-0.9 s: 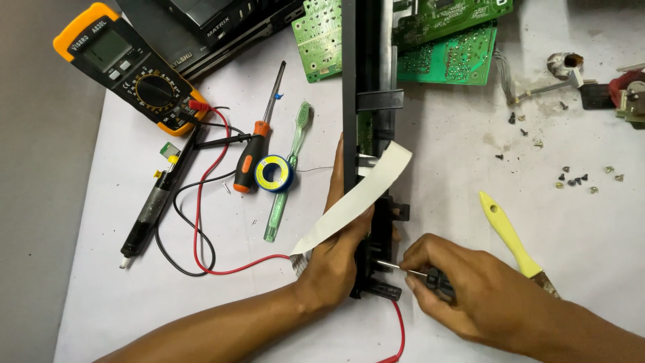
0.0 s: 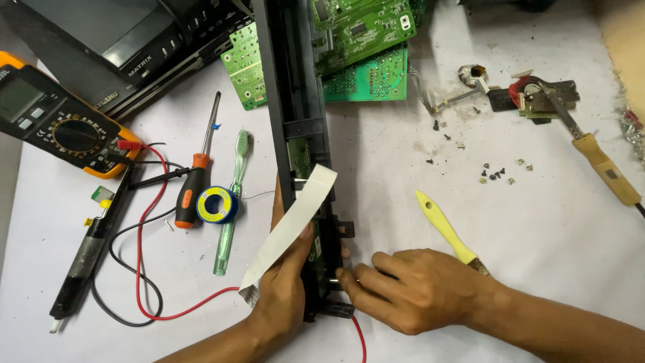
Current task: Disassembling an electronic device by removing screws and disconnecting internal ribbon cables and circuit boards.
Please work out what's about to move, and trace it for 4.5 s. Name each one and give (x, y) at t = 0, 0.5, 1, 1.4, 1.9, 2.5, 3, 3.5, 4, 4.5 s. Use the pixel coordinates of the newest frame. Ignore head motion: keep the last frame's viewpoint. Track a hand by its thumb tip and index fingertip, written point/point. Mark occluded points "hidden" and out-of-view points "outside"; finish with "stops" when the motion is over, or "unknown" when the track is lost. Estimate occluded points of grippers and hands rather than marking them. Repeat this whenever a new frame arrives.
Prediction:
stubby black screwdriver: (368, 284) (376, 282) (372, 275) (374, 276) (376, 274) (376, 277) (379, 272) (379, 272) (374, 282) (377, 280)
left hand: (308, 222)/(295, 169) (313, 223)/(290, 165) (302, 210)/(336, 226) (310, 217)/(292, 163) (308, 224)/(279, 161) (311, 222)/(285, 163) (308, 218)/(283, 159) (311, 223)/(285, 163) (315, 225)/(283, 165) (317, 223)/(287, 165)
right hand: (355, 277)/(347, 274) (360, 282)/(368, 276) (353, 282)/(362, 277) (361, 273)/(364, 273) (355, 287)/(361, 276) (355, 285)/(361, 276) (349, 272)/(364, 280) (348, 274)/(365, 282) (347, 288)/(361, 285) (361, 274)/(359, 272)

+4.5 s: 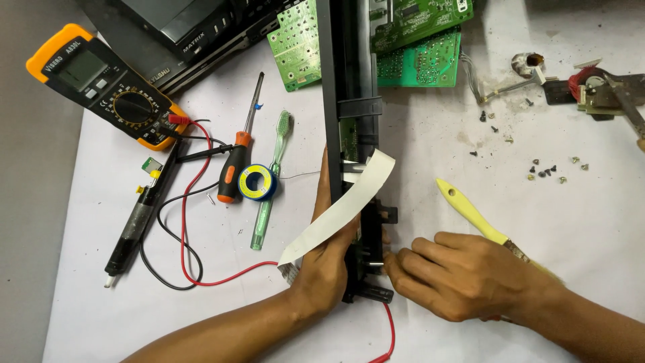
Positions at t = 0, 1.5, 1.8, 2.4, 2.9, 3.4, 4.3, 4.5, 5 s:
black plastic front panel with circuit board and ribbon cable: (355, 130) (338, 128) (335, 125) (347, 111) (362, 117) (354, 111) (357, 121) (355, 120) (330, 115)
stubby black screwdriver: (411, 268) (419, 272) (439, 243) (423, 255) (421, 254) (445, 253) stops
soldering iron with wooden handle: (629, 109) (629, 109) (629, 109) (629, 109) (629, 109) (629, 109) outside outside outside
left hand: (356, 206)/(327, 147) (342, 204)/(370, 221) (319, 187)/(340, 151) (310, 172)/(359, 149) (364, 207)/(356, 138) (377, 207)/(368, 144) (376, 208)/(356, 136) (377, 207)/(353, 134) (354, 198)/(332, 131)
right hand: (394, 261)/(392, 259) (389, 274)/(403, 271) (426, 246)/(429, 239) (407, 261)/(417, 250) (404, 263)/(412, 250) (475, 225)/(487, 201) outside outside outside

